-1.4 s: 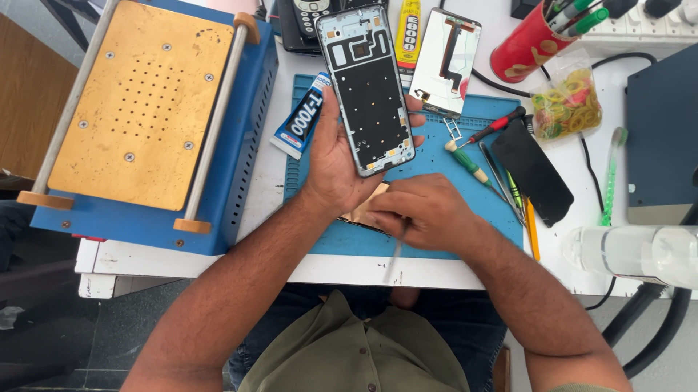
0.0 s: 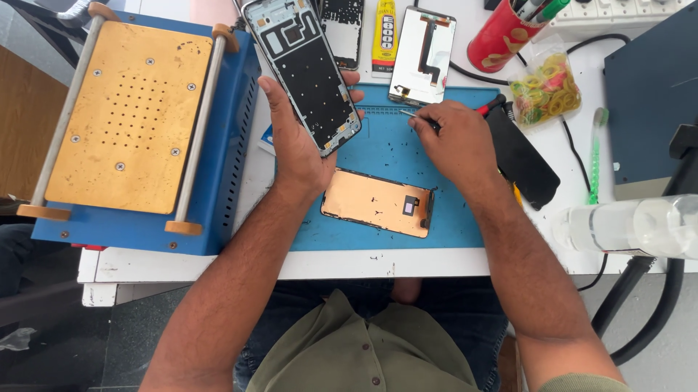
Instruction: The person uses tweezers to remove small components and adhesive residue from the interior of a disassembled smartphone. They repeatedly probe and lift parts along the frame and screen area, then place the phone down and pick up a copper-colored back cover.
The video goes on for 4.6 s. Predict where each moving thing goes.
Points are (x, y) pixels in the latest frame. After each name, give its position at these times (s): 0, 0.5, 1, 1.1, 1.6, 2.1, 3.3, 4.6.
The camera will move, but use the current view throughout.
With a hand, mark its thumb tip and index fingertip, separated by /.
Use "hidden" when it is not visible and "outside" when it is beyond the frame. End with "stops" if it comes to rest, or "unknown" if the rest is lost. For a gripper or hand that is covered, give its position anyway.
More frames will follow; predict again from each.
smartphone frame with black interior: (302, 72) (290, 71) (394, 119) (394, 123) (398, 126) (400, 126) (411, 80) (443, 193)
silver metal tweezers: (423, 120) (407, 134) (418, 150) stops
left hand: (264, 83)/(330, 66) (251, 79)/(316, 54) (349, 91)/(417, 120) (357, 96)/(415, 119) (357, 100)/(418, 129) (358, 100)/(417, 125) (363, 92)/(374, 64) (385, 216)/(383, 210)
right hand: (412, 123)/(418, 118) (411, 130)/(410, 119) (452, 88)/(432, 77) (459, 91)/(429, 91) (468, 91)/(444, 98) (464, 90)/(444, 95) (452, 64)/(471, 17) (432, 219)/(469, 177)

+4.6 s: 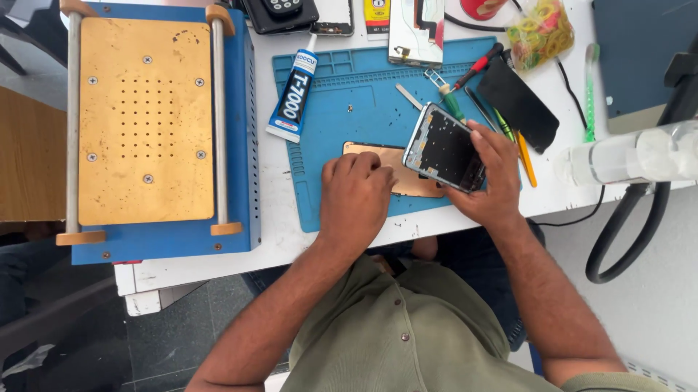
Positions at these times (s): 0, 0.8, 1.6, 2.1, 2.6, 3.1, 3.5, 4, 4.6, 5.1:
smartphone frame with black interior: (447, 149) (477, 121) (333, 212) (281, 277) (277, 287) (304, 218) (309, 131) (153, 365) (142, 372) (167, 353)
copper-colored phone cover: (399, 171) (399, 171) (399, 171) (395, 167) (502, 174) (388, 191) (412, 174) (357, 254) (377, 247) (387, 253)
left hand: (392, 180)/(389, 174) (369, 228)/(355, 228) (348, 244)/(321, 166) (277, 308)/(281, 223) (267, 320)/(288, 231) (273, 222)/(312, 183) (272, 128)/(325, 104) outside/(186, 317) outside/(167, 337) outside/(190, 314)
right hand: (437, 176)/(473, 131) (452, 162)/(496, 109) (414, 192)/(411, 152) (407, 175)/(412, 152) (518, 181)/(524, 162) (412, 201)/(417, 178) (429, 183)/(435, 159) (386, 247)/(375, 221) (413, 238)/(398, 218) (416, 240)/(401, 221)

